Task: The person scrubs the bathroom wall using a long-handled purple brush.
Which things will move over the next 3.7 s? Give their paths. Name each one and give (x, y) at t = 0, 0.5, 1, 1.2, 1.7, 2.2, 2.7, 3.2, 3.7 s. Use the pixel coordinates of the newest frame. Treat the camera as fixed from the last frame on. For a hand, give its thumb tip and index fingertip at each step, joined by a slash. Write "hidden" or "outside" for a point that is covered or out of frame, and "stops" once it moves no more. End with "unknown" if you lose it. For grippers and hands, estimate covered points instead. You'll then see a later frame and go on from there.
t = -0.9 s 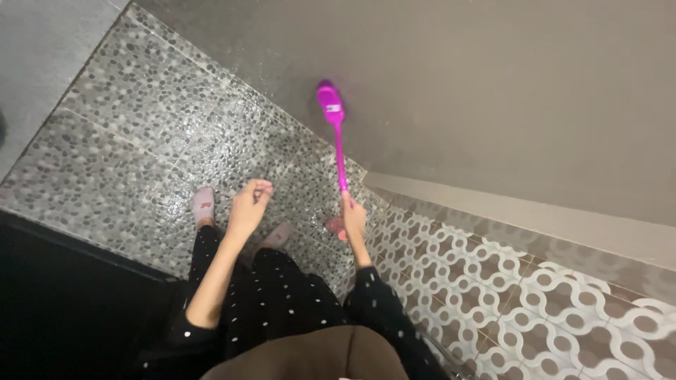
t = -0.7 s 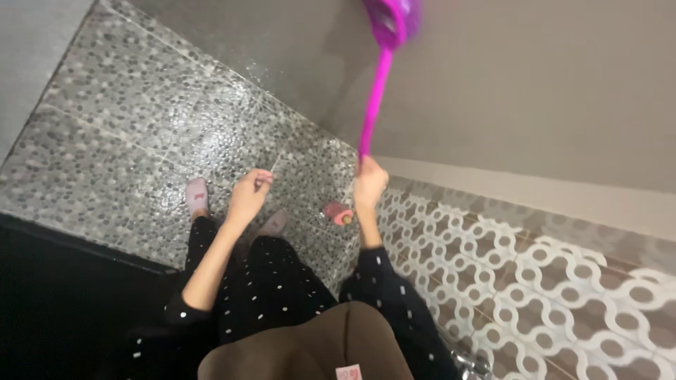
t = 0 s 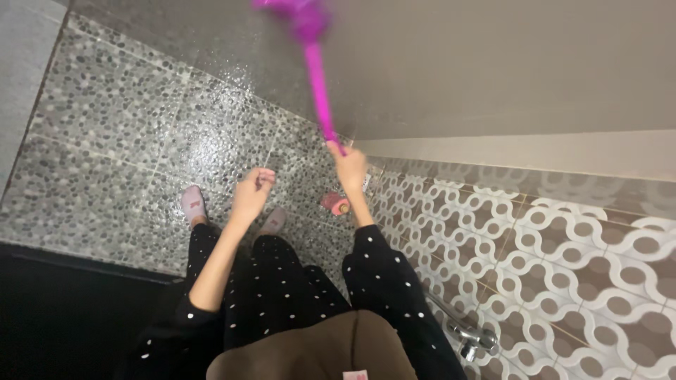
long-handled purple brush: (316, 74) (413, 86) (413, 120) (415, 104) (429, 127) (417, 141) (434, 169) (406, 180) (419, 191)
left hand: (268, 178)/(270, 172) (269, 179)/(272, 173) (278, 175)/(280, 169) (292, 179)/(294, 174) (312, 181)/(313, 177) (321, 190)/(322, 185) (331, 194)/(332, 188) (312, 190)/(314, 184) (352, 217)/(356, 208)
right hand: (333, 147)/(341, 159) (381, 162)/(376, 178) (397, 187)/(390, 198) (389, 173)/(388, 186) (403, 187)/(392, 197) (389, 193)/(380, 202) (404, 205)/(381, 208) (388, 199)/(362, 209) (384, 227)/(355, 234)

